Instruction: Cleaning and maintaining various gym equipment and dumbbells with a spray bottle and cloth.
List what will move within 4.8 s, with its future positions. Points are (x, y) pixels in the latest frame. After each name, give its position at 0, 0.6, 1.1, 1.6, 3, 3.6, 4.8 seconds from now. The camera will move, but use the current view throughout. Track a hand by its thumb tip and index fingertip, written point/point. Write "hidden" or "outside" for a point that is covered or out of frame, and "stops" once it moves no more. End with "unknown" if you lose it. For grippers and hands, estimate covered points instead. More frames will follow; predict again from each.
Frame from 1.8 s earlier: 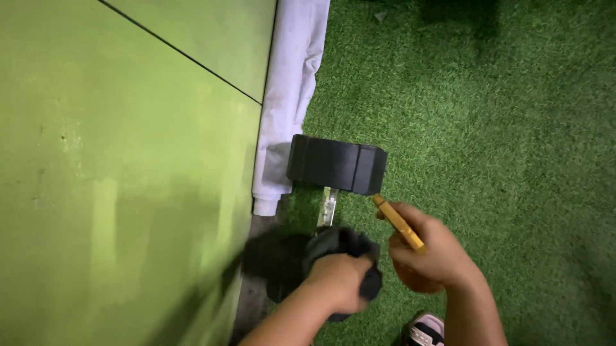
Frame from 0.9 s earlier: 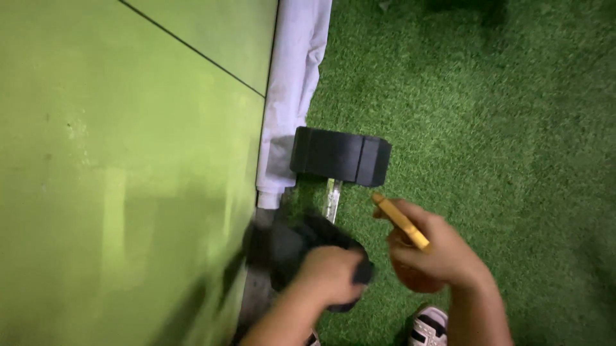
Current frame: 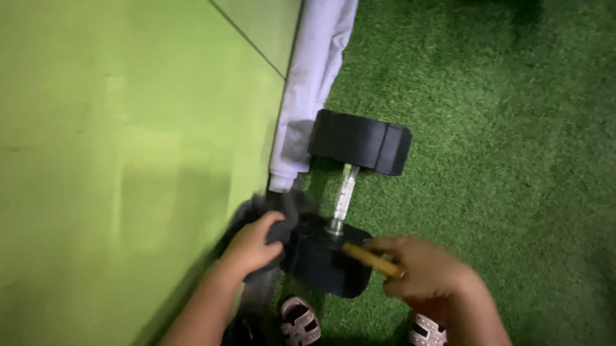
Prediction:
dark grey cloth: (269, 226) (271, 209) (279, 185) (208, 158) (295, 139) (296, 178) outside
orange spray bottle: (404, 277) (390, 237) (358, 186) (329, 181) (402, 186) (376, 240) outside
left hand: (279, 244)/(281, 217) (320, 243)/(307, 211) (328, 202)/(331, 194) (207, 160)/(201, 142) (309, 136)/(323, 118) (315, 195)/(302, 163) outside
right hand: (388, 289)/(364, 248) (366, 251)/(339, 215) (339, 189)/(309, 170) (309, 190)/(275, 157) (383, 178)/(386, 135) (360, 231)/(362, 190) outside

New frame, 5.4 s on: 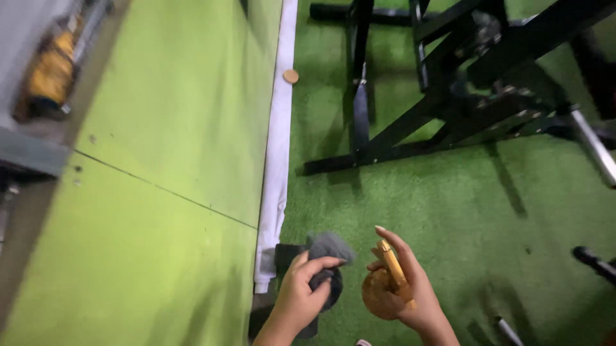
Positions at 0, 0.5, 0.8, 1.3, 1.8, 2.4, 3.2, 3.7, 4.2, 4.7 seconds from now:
dark grey cloth: (325, 264) (399, 315) outside outside (269, 317) (247, 207) (234, 138) (251, 119) (235, 97) (235, 97)
orange spray bottle: (387, 284) outside outside outside (340, 328) (306, 280) (301, 163) (291, 108) (282, 88) (282, 88)
left hand: (326, 281)/(336, 260) outside/(418, 300) outside/(435, 335) outside/(374, 321) (304, 332)/(280, 277) (249, 243)/(255, 176) (229, 142)/(216, 121) (264, 132)/(235, 112) (254, 131)/(216, 100) (276, 170)/(263, 154)
right hand: (380, 289)/(382, 232) outside/(431, 269) outside/(441, 294) outside/(382, 272) (327, 317)/(324, 218) (293, 272)/(281, 173) (292, 159)/(296, 126) (278, 110)/(299, 65) (275, 117)/(307, 66) (297, 149)/(299, 142)

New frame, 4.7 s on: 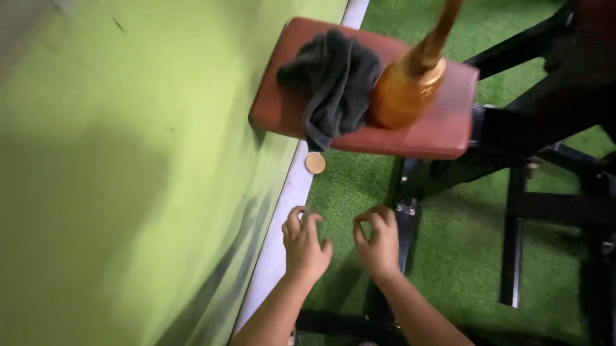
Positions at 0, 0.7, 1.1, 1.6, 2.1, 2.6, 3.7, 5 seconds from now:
round wooden disc: (315, 163) (315, 163) (315, 163) (315, 163) (321, 123) (326, 123) outside hidden
left hand: (324, 241)/(316, 219) (313, 185)/(312, 160) (311, 186)/(315, 159) (306, 180)/(308, 155) (311, 154)/(305, 136) (321, 150)/(306, 135) outside/(323, 334) unknown
right hand: (357, 224)/(362, 219) (343, 180)/(346, 157) (345, 178)/(348, 155) (352, 178)/(356, 152) (357, 181)/(358, 163) (363, 182)/(365, 165) (342, 319)/(347, 304) outside

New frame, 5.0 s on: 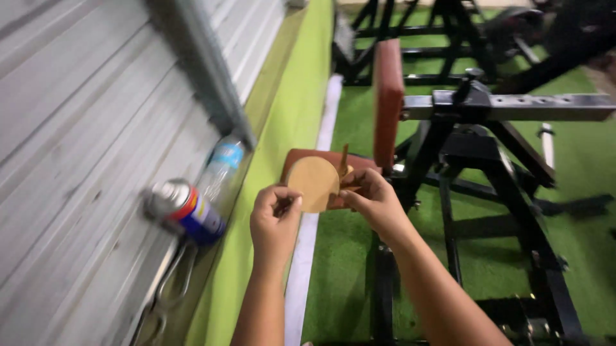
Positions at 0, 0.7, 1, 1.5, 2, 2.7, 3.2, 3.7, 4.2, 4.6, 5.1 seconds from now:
dark grey cloth: (313, 197) (313, 197) (313, 197) (313, 197) (313, 197) (313, 197) (337, 211) (334, 233) (361, 188) (377, 185) (407, 199)
orange spray bottle: (345, 171) (345, 171) (345, 171) (345, 171) (345, 171) (345, 171) (371, 217) (372, 232) (384, 228) (397, 241) (394, 241)
round wooden disc: (313, 184) (86, 343) (111, 310) (124, 292) (144, 285) stops
left hand: (301, 200)/(296, 197) (118, 333)/(114, 326) (123, 304)/(121, 296) (149, 293)/(143, 280) (187, 302)/(181, 291) (303, 227)/(303, 217) (351, 230)/(351, 213) (344, 238)/(334, 228) (363, 232)/(370, 191) (424, 262)/(407, 204) (416, 255)/(409, 218)
right hand: (343, 193)/(347, 182) (252, 294)/(249, 288) (235, 315)/(232, 307) (243, 275)/(241, 268) (251, 255)/(249, 244) (354, 221)/(361, 213) (358, 223)/(370, 211) (370, 237)/(371, 223) (382, 226)/(388, 201) (387, 229)/(392, 209) (452, 219)/(442, 204)

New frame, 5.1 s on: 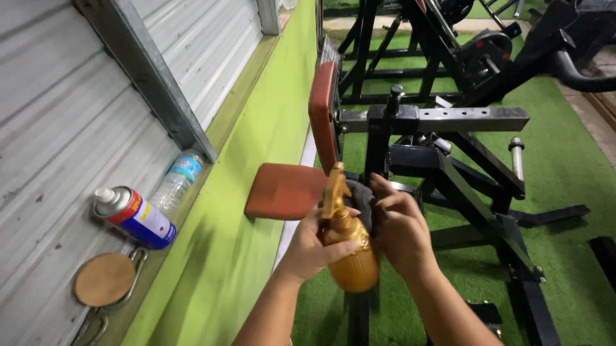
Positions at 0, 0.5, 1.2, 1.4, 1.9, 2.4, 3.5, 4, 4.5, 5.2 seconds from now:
dark grey cloth: (362, 204) (384, 208) (490, 149) (429, 186) (532, 180) (474, 201) (473, 205) (383, 207) (483, 210) (402, 219)
orange spray bottle: (348, 242) (358, 247) (364, 241) (377, 252) (405, 264) (398, 261) (346, 253) (338, 256) (335, 254) (343, 250)
left hand: (358, 249)/(354, 217) (363, 225)/(355, 191) (378, 221)/(369, 186) (400, 225)/(396, 199) (434, 241)/(429, 211) (431, 233)/(423, 219) (364, 226)/(349, 198) (362, 225)/(350, 206) (361, 222)/(347, 201) (366, 216)/(352, 197)
right hand: (391, 215)/(383, 203) (387, 220)/(397, 213) (494, 165)/(512, 132) (427, 188)/(428, 163) (533, 184)/(547, 166) (497, 204)/(505, 182) (484, 190)/(494, 175) (408, 207)/(416, 184) (529, 207)/(518, 192) (416, 220)/(435, 210)

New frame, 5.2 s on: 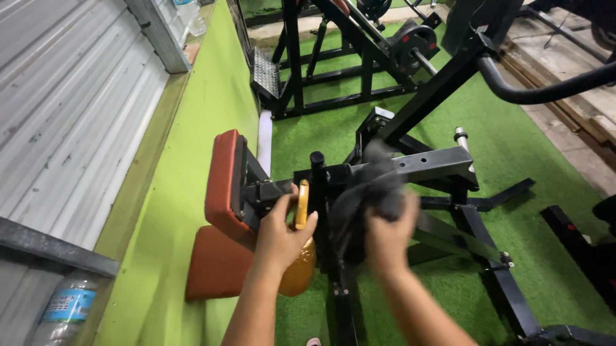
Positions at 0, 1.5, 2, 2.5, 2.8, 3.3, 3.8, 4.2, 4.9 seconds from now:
dark grey cloth: (368, 200) (321, 158) (306, 154) (311, 172) (304, 169) (309, 182) (309, 167) (337, 201) (377, 208)
orange spray bottle: (298, 252) (292, 255) (282, 256) (278, 257) (280, 255) (283, 255) (285, 256) (288, 255) (302, 252)
left hand: (315, 213)/(300, 195) (305, 217)/(295, 206) (301, 217)/(289, 202) (293, 215)/(282, 204) (297, 215)/(285, 203) (296, 215)/(284, 205) (295, 215)/(283, 205) (307, 218)/(286, 199) (315, 222)/(290, 183)
right hand: (370, 205)/(388, 191) (329, 132)/(319, 124) (317, 189)/(307, 170) (320, 200)/(301, 176) (299, 189)/(284, 155) (324, 209)/(304, 191) (294, 195)/(277, 163) (359, 223)/(336, 207) (368, 204)/(378, 197)

